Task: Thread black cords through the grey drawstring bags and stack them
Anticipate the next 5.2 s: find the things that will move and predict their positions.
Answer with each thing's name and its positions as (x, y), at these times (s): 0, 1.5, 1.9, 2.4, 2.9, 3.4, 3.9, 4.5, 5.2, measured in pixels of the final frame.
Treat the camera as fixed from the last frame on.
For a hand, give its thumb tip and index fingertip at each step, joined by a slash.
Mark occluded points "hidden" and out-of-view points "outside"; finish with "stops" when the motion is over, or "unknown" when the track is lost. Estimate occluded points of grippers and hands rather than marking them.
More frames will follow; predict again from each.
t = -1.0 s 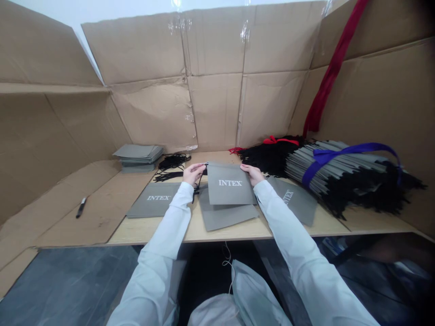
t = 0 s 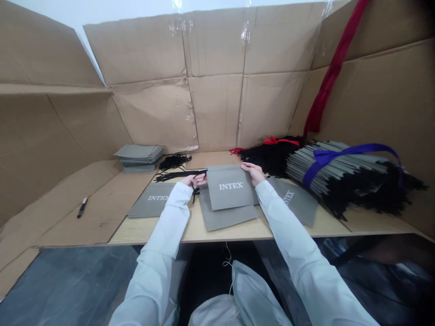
grey INTEX drawstring bag: (230, 187) (232, 186) (232, 187) (233, 184) (235, 188) (237, 188) (243, 181) (238, 184) (238, 185)
black cord: (202, 177) (203, 172) (202, 174) (199, 171) (202, 174) (203, 178) (207, 170) (208, 181) (209, 183)
thin metal threading needle: hidden (203, 167) (203, 169) (199, 167) (202, 170) (204, 169) (217, 158) (211, 166) hidden
left hand: (202, 176)/(206, 173) (199, 171)/(200, 171) (198, 171)/(197, 170) (189, 168)/(189, 167) (196, 174)/(196, 173) (194, 175)/(188, 180) (189, 178)/(190, 175) (207, 171)/(206, 168) (207, 171)/(206, 167)
right hand: (241, 166)/(242, 163) (244, 166)/(245, 162) (243, 166)/(244, 163) (245, 164)/(246, 161) (245, 167)/(246, 164) (248, 169)/(248, 166) (254, 163)/(255, 160) (250, 164)/(251, 161) (249, 164)/(250, 161)

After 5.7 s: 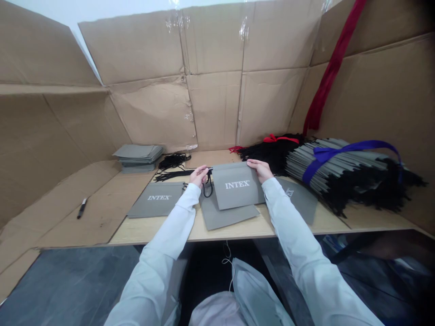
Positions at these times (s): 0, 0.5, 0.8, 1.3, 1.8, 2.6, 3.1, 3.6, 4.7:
grey INTEX drawstring bag: (237, 186) (236, 188) (235, 189) (235, 189) (236, 188) (234, 188) (232, 188) (237, 189) (223, 193)
black cord: (209, 184) (208, 187) (209, 189) (208, 189) (208, 190) (207, 191) (208, 192) (208, 192) (193, 185)
right hand: (247, 164)/(247, 160) (245, 165)/(245, 161) (244, 165)/(244, 161) (244, 165)/(244, 161) (244, 165)/(244, 162) (246, 162)/(244, 160) (253, 159)/(252, 162) (262, 157)/(260, 160) (290, 153)/(287, 155)

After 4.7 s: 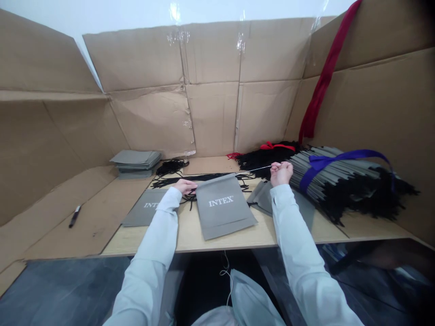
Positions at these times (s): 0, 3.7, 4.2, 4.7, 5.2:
grey INTEX drawstring bag: (221, 200) (210, 197) (210, 198) (219, 200) (221, 198)
black cord: (191, 192) (230, 176) (231, 175) (236, 177) (238, 176)
right hand: (287, 161)/(284, 163) (236, 174)/(237, 172) (238, 174)/(240, 170) (242, 175)/(242, 172) (244, 177)/(245, 174)

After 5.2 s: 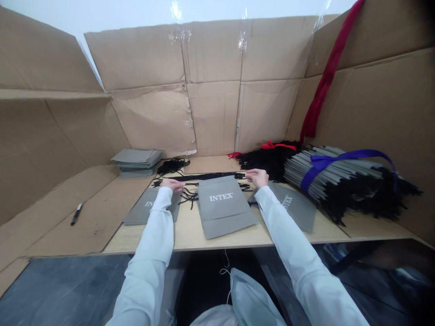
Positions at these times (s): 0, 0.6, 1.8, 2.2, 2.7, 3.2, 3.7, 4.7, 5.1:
grey INTEX drawstring bag: (222, 197) (221, 199) (223, 207) (220, 207) (220, 207) (220, 207) (220, 207) hidden hidden
grey INTEX drawstring bag: (144, 206) (144, 206) (144, 206) (144, 206) (144, 206) (147, 205) (168, 192) (211, 211) (211, 211)
black cord: (239, 176) (240, 176) (242, 186) (240, 187) hidden hidden hidden hidden hidden
black cord: hidden hidden hidden hidden hidden hidden (217, 177) (219, 159) (221, 173)
thin metal threading needle: hidden hidden hidden hidden hidden hidden hidden (228, 138) (246, 161)
left hand: (186, 184)/(184, 184) (179, 187)/(179, 183) (176, 184)/(179, 178) unknown
right hand: (245, 176)/(246, 173) (247, 177)/(247, 174) (250, 183)/(251, 180) (248, 186)/(248, 182) (231, 181)/(228, 180) (227, 181)/(226, 182) (230, 182)/(228, 181) (244, 155)/(243, 152) (263, 171)/(262, 170)

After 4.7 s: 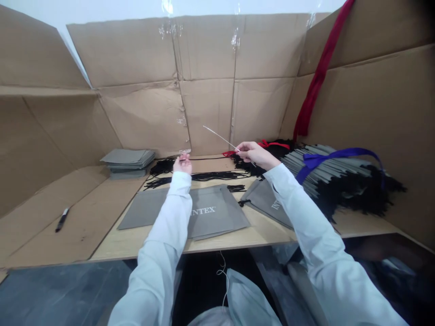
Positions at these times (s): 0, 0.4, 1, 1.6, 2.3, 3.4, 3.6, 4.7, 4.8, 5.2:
grey INTEX drawstring bag: (205, 212) (205, 212) (205, 212) (205, 212) (205, 212) (205, 212) (205, 212) (208, 212) (208, 212) (210, 202)
black cord: (212, 158) (215, 173) (215, 174) (212, 176) (214, 176) (213, 177) (213, 177) (233, 167) (232, 169) (219, 184)
thin metal threading needle: (221, 138) (239, 160) (223, 172) hidden hidden hidden hidden (276, 179) (276, 181) (269, 182)
left hand: (180, 158)/(184, 154) (168, 173)/(171, 169) (197, 172)/(198, 171) (207, 175)/(207, 176) (208, 178)/(206, 176) (211, 183)/(209, 178) (211, 181)/(209, 178) (215, 196)/(216, 193) (215, 195)/(215, 193) (207, 176)/(208, 176)
right hand: (237, 154)/(237, 152) (257, 170)/(256, 169) (229, 173)/(227, 172) (216, 177)/(214, 177) (218, 178)/(216, 177) (218, 179)/(215, 180) (219, 180)/(215, 180) (237, 170)/(235, 170) (235, 171)/(234, 171) (220, 185)/(219, 186)

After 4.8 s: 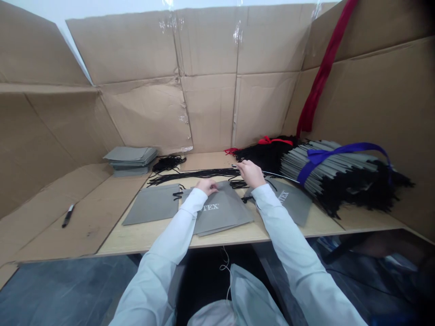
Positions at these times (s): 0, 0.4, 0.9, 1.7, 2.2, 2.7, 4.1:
grey INTEX drawstring bag: (211, 207) (214, 198) (211, 196) (212, 196) (213, 199) (214, 199) (206, 196)
black cord: (235, 166) (222, 181) (216, 185) (220, 173) (222, 178) (220, 182) hidden
thin metal threading needle: (279, 177) (272, 178) (263, 181) (260, 179) (266, 169) (262, 178) hidden
left hand: (218, 191)/(218, 189) (210, 172)/(211, 173) (213, 173)/(211, 174) (213, 177)/(214, 176) (218, 181)/(218, 179) (220, 184)/(219, 183) (209, 174)/(208, 172)
right hand: (238, 167)/(237, 168) (223, 181)/(222, 183) (221, 186)/(219, 187) (227, 177)/(224, 175) (228, 179)/(225, 179) (228, 184)/(226, 185) unknown

